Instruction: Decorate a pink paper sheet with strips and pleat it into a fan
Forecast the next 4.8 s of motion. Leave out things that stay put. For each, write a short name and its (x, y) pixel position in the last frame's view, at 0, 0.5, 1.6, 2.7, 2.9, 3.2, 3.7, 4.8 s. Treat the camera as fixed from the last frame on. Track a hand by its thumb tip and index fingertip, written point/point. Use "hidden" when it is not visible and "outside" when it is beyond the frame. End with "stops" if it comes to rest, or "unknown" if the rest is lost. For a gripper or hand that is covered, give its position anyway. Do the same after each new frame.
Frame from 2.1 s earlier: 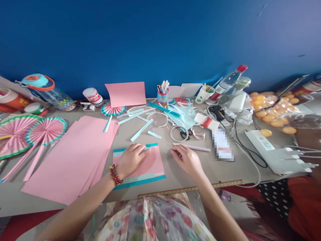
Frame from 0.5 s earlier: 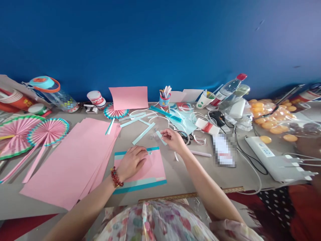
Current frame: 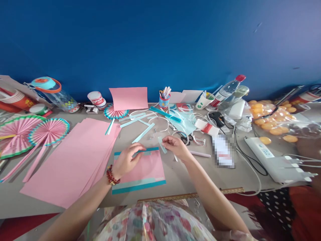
short light blue paper strip: (162, 145) (154, 149) (156, 151) stops
left hand: (142, 152)/(146, 151) (152, 149)/(152, 148) (145, 157)/(149, 154) (145, 158)/(151, 154) (144, 158)/(153, 153) (144, 158)/(152, 154) (144, 158)/(152, 154) (157, 157)/(161, 141)
right hand: (161, 144)/(162, 143) (158, 149)/(156, 149) (161, 150)/(161, 151) (162, 149)/(161, 150) (162, 149)/(160, 150) (163, 150)/(161, 150) (163, 151)/(160, 151) (164, 153)/(161, 150)

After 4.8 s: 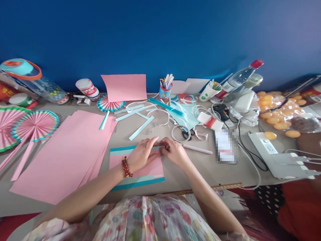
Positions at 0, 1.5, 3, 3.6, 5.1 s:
short light blue paper strip: (157, 147) (158, 146) (156, 141) stops
left hand: (157, 153)/(160, 138) (149, 151)/(152, 139) (147, 157)/(151, 146) stops
right hand: (164, 149)/(160, 145) (165, 146)/(161, 145) (160, 140)/(159, 140) stops

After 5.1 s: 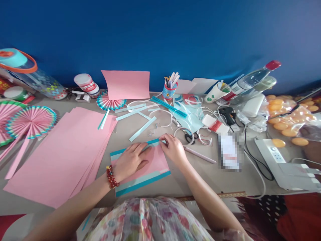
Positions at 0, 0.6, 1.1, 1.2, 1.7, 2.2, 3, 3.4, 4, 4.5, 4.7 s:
left hand: (147, 159)/(152, 149) (148, 160)/(152, 149) (157, 176)/(160, 147) (157, 175)/(160, 148) (157, 162)/(160, 147) (157, 164)/(162, 150) (159, 167)/(162, 146) (158, 166)/(162, 146) (157, 162)/(159, 147) (153, 168)/(159, 149) (148, 168)/(153, 149)
right hand: (163, 142)/(160, 142) (164, 142)/(161, 139) (164, 142)/(161, 140) (165, 143)/(161, 141) (165, 144)/(163, 143) (165, 143)/(163, 144) (168, 145)/(163, 146) (170, 147)/(167, 148) (170, 141)/(165, 138) (164, 153)/(158, 145) (164, 153)/(159, 146)

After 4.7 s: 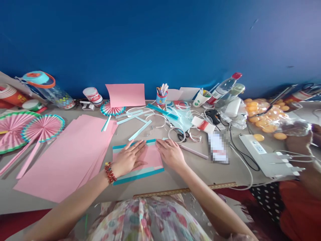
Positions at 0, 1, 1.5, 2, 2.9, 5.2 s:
pink paper sheet with blue border strips: (138, 161) (139, 160) (140, 160) (139, 160) (134, 157) (132, 164)
left hand: (146, 163)/(149, 146) (149, 180)/(156, 173) (149, 179)/(156, 171) (149, 177)/(155, 168) (147, 164)/(149, 166) (148, 169)/(150, 176)
right hand: (160, 150)/(155, 145) (160, 170)/(159, 172) (166, 172)/(165, 163) (165, 171)/(164, 164) (158, 165)/(158, 161) (170, 157)/(168, 161)

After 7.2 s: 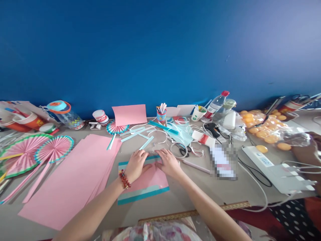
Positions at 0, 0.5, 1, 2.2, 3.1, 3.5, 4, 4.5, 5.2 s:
pink paper sheet with blue border strips: (143, 179) (150, 186) (152, 182) (150, 184) (150, 180) (150, 178) (151, 177) (153, 175) (155, 174)
black-handled scissors: (183, 150) (183, 150) (183, 150) (185, 151) (195, 157) (170, 164) stops
left hand: (150, 163)/(150, 156) (149, 161)/(149, 161) (152, 160)/(154, 154) (149, 160)/(150, 158) (149, 158)/(152, 150) (148, 156)/(150, 147) (147, 159)/(149, 148) stops
right hand: (158, 161)/(154, 152) (157, 155)/(156, 155) (157, 147)/(156, 147) (182, 143)/(181, 144) (198, 159)/(199, 162) (174, 169)/(175, 163) (173, 169)/(174, 164) (175, 170)/(176, 167) (177, 169)/(179, 167)

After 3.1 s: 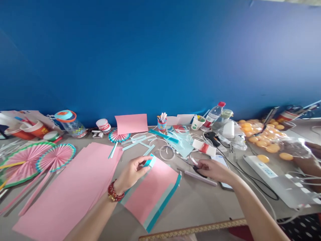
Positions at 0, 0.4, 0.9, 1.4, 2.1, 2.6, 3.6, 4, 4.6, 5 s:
pink paper sheet with blue border strips: (151, 191) (152, 188) (153, 186) (155, 185) (157, 183) (157, 183) (157, 188) stops
black-handled scissors: (197, 167) (171, 173) (170, 173) (170, 174) (171, 173) (171, 172) (169, 175) stops
right hand: (199, 169)/(201, 172) (176, 179)/(176, 172) (175, 179)/(176, 174) (177, 180)/(178, 177) (179, 178)/(181, 177) (179, 175)/(181, 176) (177, 181)/(179, 178) stops

